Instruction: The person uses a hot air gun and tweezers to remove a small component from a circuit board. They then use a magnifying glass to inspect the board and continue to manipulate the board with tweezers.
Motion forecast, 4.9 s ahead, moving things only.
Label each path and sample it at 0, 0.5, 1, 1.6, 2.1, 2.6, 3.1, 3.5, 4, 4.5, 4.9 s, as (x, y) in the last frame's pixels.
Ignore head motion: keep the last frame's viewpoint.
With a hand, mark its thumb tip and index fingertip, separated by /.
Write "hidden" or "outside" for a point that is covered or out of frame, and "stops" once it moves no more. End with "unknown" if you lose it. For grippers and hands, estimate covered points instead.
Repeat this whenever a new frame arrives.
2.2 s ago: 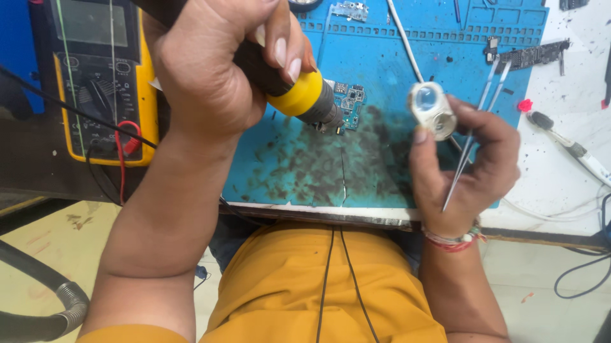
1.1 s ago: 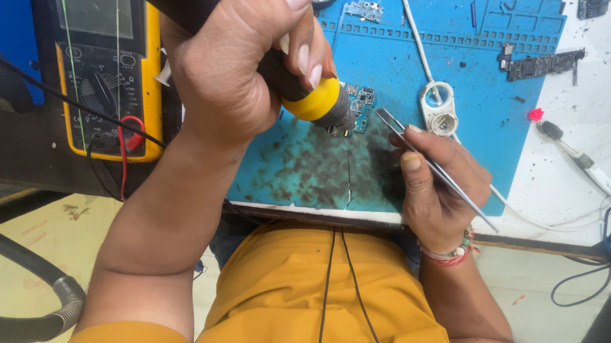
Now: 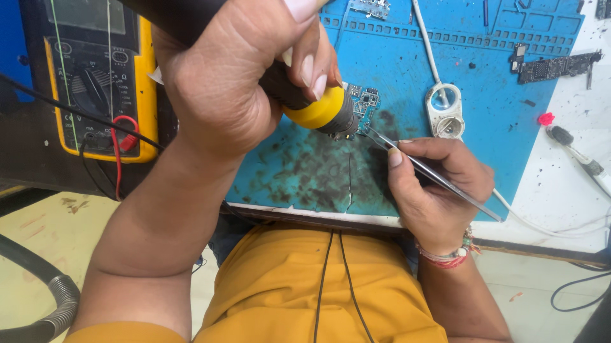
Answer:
black and yellow hot air gun: (307, 103) (307, 102) (308, 102) (308, 102) (305, 102) (308, 109) (350, 45) (322, 37) (329, 39) (328, 40) (323, 29)
metal tweezers: (432, 174) (431, 174) (432, 173) (430, 173) (445, 162) (439, 160) (425, 168) (418, 167) (421, 166) stops
left hand: (284, 5)/(305, 38) (289, 8)/(308, 40) (287, 10)/(307, 42) (289, 9)/(313, 40) (290, 4)/(311, 42) (341, 16)/(323, 76) (461, 48)/(386, 87) (426, 37)/(368, 73) (429, 37)/(370, 77) (428, 37)/(370, 81) (423, 33)/(375, 76)
right hand: (399, 149)/(408, 149) (398, 150)/(407, 150) (398, 149)/(408, 149) (397, 149)/(407, 149) (423, 144)/(427, 133) (412, 141)/(423, 133) (396, 144)/(407, 142) (388, 145)/(402, 143) (385, 142)/(400, 140) (387, 141)/(402, 139) (390, 139)/(403, 141)

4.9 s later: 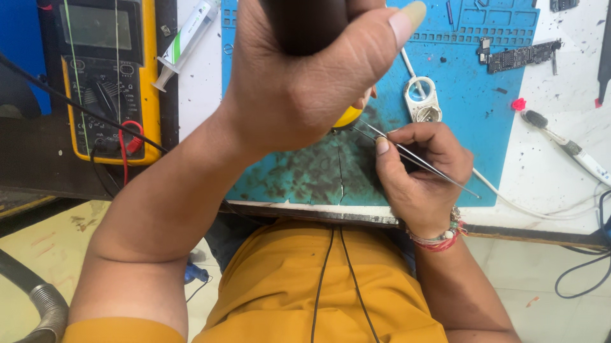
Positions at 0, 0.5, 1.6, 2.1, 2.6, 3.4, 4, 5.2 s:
black and yellow hot air gun: (310, 33) (303, 37) (293, 30) (296, 34) (296, 35) (285, 33) outside outside
metal tweezers: (418, 162) (418, 160) (411, 160) (412, 159) (413, 158) (418, 154) (432, 170) (464, 156)
left hand: (399, 31)/(360, 72) (394, 32)/(356, 73) (385, 22)/(351, 51) (383, 26)/(349, 58) (385, 29)/(347, 62) (381, 26)/(349, 59) outside/(7, 187) (350, 155)/(307, 115)
right hand: (385, 139)/(397, 140) (385, 140)/(397, 137) (382, 141)/(393, 140) (382, 140)/(393, 138) (381, 139)/(395, 137) (389, 136)/(400, 135) (409, 152)/(420, 148) (408, 148)/(456, 122)

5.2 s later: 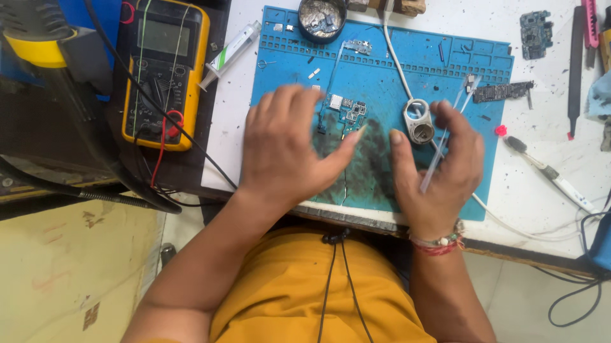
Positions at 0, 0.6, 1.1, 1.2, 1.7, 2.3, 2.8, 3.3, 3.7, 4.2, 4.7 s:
metal tweezers: (445, 138) (474, 135) (482, 138) (475, 140) (359, 180) (430, 111) (401, 121) (428, 136) (417, 146) (410, 144) (407, 145)
white folding magnifying glass: (419, 122) (440, 118) (440, 128) (429, 133) (323, 176) (299, 125) (343, 130) (338, 136) stops
blue circuit board with long thin arm: (347, 110) (350, 127) (387, 107) (364, 112) (345, 110) (355, 111) (370, 104) (369, 109) stops
left hand: (352, 133)/(319, 95) (355, 144)/(350, 90) (364, 153)/(376, 106) (360, 161)/(366, 121) (339, 189)/(338, 143) (307, 128)/(296, 92) (346, 131)/(341, 95) (345, 131)/(340, 102) stops
right hand: (399, 132)/(438, 110) (437, 127)/(466, 114) (438, 141)/(478, 125) (425, 142)/(470, 126) (336, 192)/(347, 170) (408, 113)/(422, 99) (386, 114)/(389, 104) (400, 120)/(403, 106) (389, 128)/(395, 121) (380, 128)/(388, 124) (376, 129)/(385, 123)

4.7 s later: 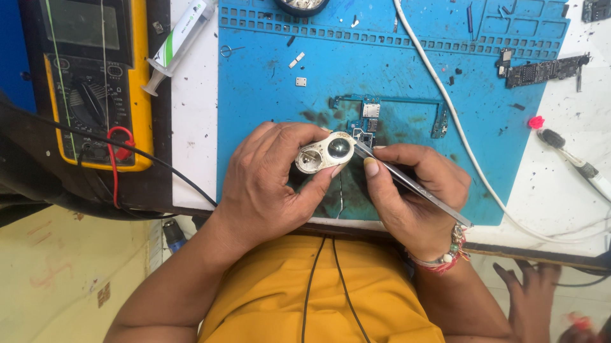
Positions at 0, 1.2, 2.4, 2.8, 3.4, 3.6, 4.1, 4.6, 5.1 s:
white folding magnifying glass: (326, 153) (324, 154) (324, 156) (324, 155) (256, 93) stops
left hand: (336, 167)/(324, 138) (333, 168)/(322, 139) (335, 168)/(321, 140) (334, 168)/(321, 139) (320, 165)/(306, 128) (334, 170)/(317, 135) (332, 164)/(316, 139) (331, 163)/(316, 137) (331, 164)/(319, 142)

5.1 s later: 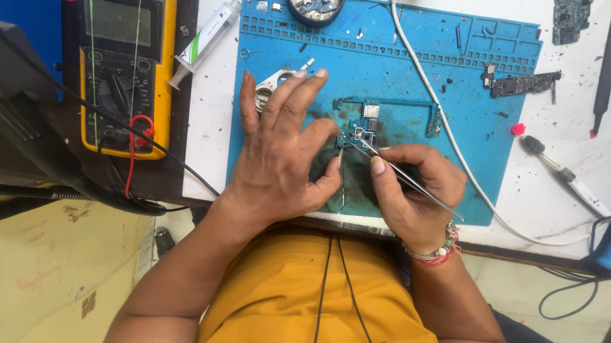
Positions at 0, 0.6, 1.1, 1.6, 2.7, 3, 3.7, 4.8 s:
black and yellow hot air gun: (14, 114) (14, 114) (14, 114) (14, 114) outside outside (175, 240) (247, 82)
metal tweezers: (406, 179) (453, 167) outside hidden (434, 165) (426, 168) (429, 171) (410, 178)
left hand: (339, 161)/(328, 140) (350, 162)/(329, 159) (346, 176)/(329, 169) (284, 231)/(270, 216) outside outside (204, 240)/(166, 219) (275, 14)/(252, 75)
right hand: (378, 159)/(386, 154) (439, 154)/(439, 152) outside outside (416, 148)/(417, 133) (411, 154)/(411, 129) (408, 152)/(416, 135) (381, 153)/(392, 146)

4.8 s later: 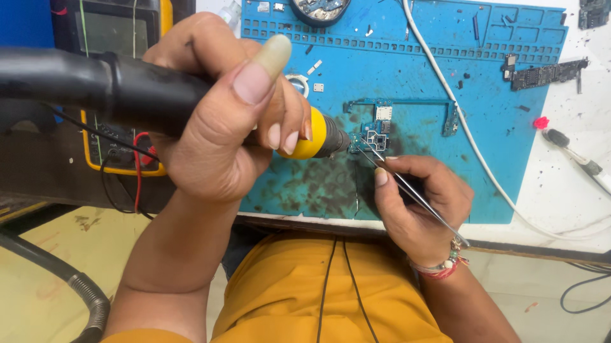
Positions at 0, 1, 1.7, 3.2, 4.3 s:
black and yellow hot air gun: (239, 119) (208, 196) outside (282, 193) (225, 148)
metal tweezers: (413, 192) (428, 191) (23, 235) (466, 248) (417, 212)
left hand: (261, 57)/(242, 113) (188, 170)/(202, 189) outside (255, 165)/(243, 193) (306, 116)/(264, 161)
right hand: (383, 168)/(394, 161) (404, 170)/(411, 163) (97, 252)/(26, 248) (446, 223)/(450, 201) (388, 187)/(397, 181)

